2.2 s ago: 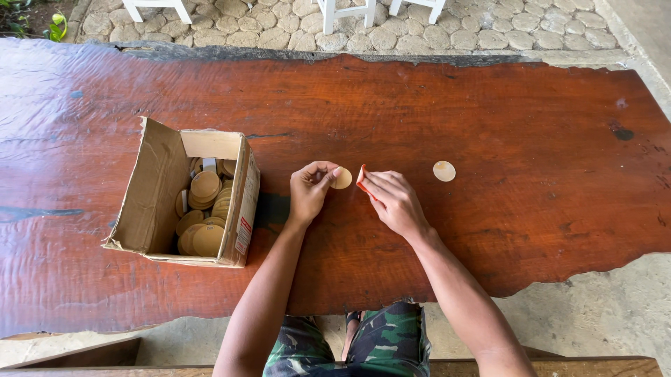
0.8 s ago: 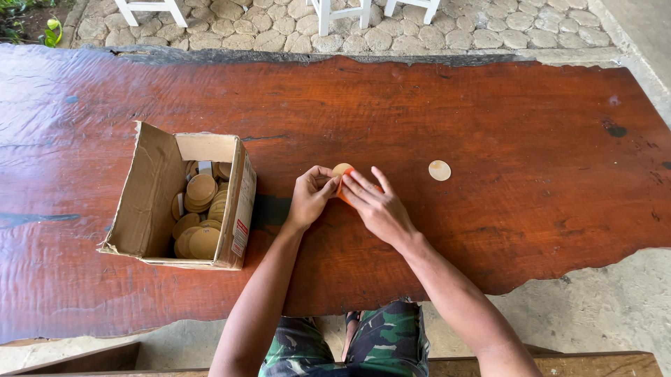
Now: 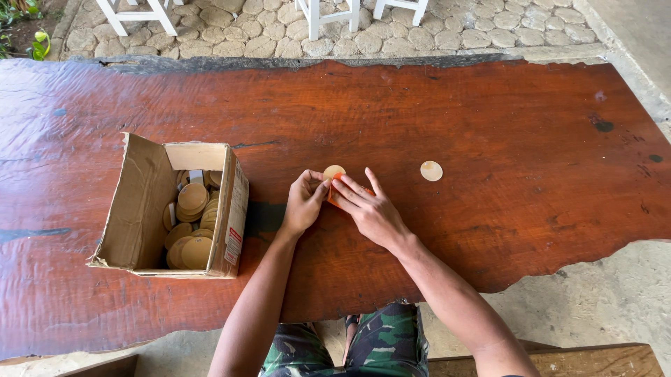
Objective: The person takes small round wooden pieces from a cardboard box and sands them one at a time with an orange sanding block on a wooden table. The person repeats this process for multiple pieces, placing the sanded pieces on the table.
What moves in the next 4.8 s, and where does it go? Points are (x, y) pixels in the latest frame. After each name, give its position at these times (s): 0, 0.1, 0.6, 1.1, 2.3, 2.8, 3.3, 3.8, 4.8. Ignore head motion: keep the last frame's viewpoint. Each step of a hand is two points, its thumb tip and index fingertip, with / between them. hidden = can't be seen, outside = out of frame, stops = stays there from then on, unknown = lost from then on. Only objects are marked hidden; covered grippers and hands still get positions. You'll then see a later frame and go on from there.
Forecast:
folded orange sandpaper: (340, 187) (342, 184) (351, 177) (339, 188) (340, 187) (349, 177) (340, 184) stops
right hand: (350, 204)/(331, 192) (351, 201)/(333, 188) (359, 194)/(345, 177) (347, 207)/(328, 196) (348, 205)/(331, 195) (357, 197)/(342, 181) (347, 205)/(331, 194) (348, 201)/(335, 188) (350, 201)/(335, 190)

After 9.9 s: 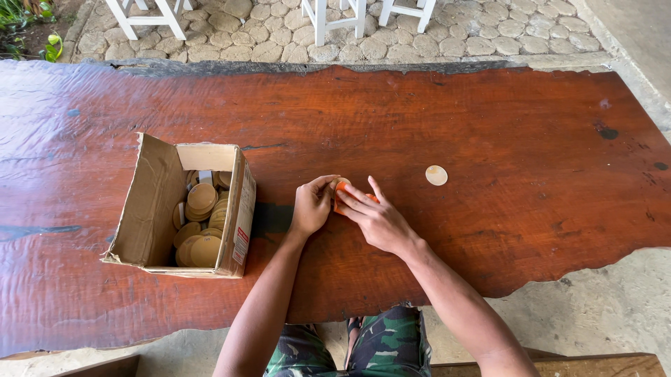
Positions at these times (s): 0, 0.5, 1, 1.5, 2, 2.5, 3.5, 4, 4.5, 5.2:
folded orange sandpaper: (344, 195) (354, 184) (349, 190) (345, 194) (355, 185) (349, 192) (352, 184) (350, 186) (344, 195) (345, 194)
right hand: (355, 214)/(336, 204) (362, 204)/(345, 193) (358, 210)/(339, 199) (356, 214)/(337, 204) (363, 205)/(346, 192) (359, 210)/(341, 202) (361, 205)/(342, 192) (361, 207)/(341, 194) (356, 214)/(336, 205) (357, 212)/(339, 204)

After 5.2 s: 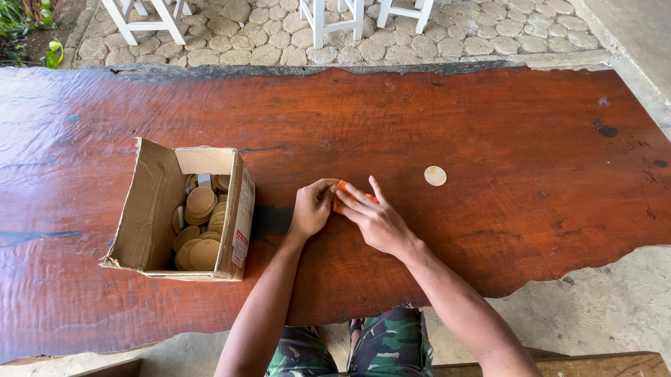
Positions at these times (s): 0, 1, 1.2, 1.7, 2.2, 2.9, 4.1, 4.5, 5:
folded orange sandpaper: (344, 195) (353, 183) (344, 195) (355, 182) (346, 194) (355, 184) (352, 186) (348, 191) (345, 193)
right hand: (356, 213)/(338, 206) (363, 206)/(345, 192) (357, 213)/(337, 202) (366, 204)/(347, 191) (358, 213)/(339, 203) (364, 206)/(345, 192) (362, 209)/(343, 193) (359, 212)/(338, 197) (357, 214)/(336, 205)

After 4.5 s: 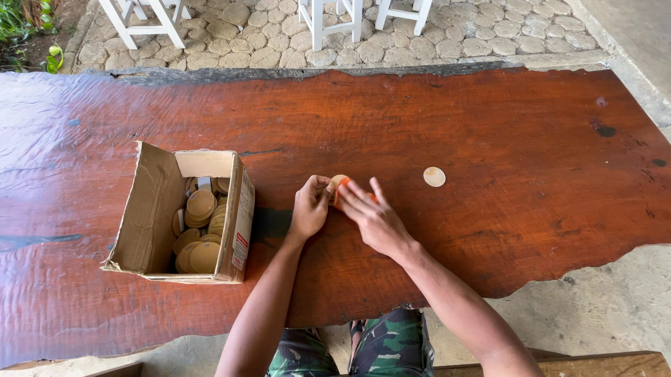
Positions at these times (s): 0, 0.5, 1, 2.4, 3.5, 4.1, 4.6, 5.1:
folded orange sandpaper: (347, 193) (344, 195) (351, 185) (346, 191) (354, 185) (349, 193) (353, 196) (357, 212)
right hand: (359, 213)/(338, 199) (356, 215)/(336, 207) (363, 209)/(342, 191) (360, 214)/(338, 200) (367, 207)/(345, 193) (361, 213)/(338, 202) (351, 213)/(345, 203) (343, 211)/(354, 174)

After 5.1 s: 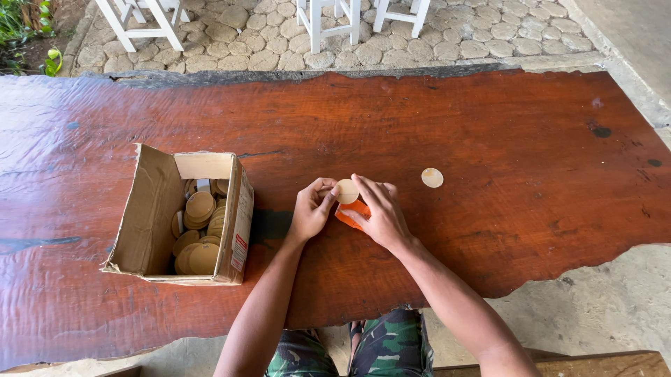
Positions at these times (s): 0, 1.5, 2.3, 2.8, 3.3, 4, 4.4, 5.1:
small round wooden disc: (347, 192) (435, 178) stops
left hand: (338, 187)/(342, 186) (332, 182)/(337, 182) (333, 183)/(338, 184) (334, 185)/(338, 185) (327, 194)/(328, 177) (195, 228)/(203, 197) (207, 212)/(208, 215) (209, 212)/(210, 211)
right hand: (341, 213)/(353, 176) (423, 183)/(443, 172) (420, 182)/(440, 172) (351, 221)/(355, 191) (351, 224)/(352, 211) (344, 227)/(341, 211) stops

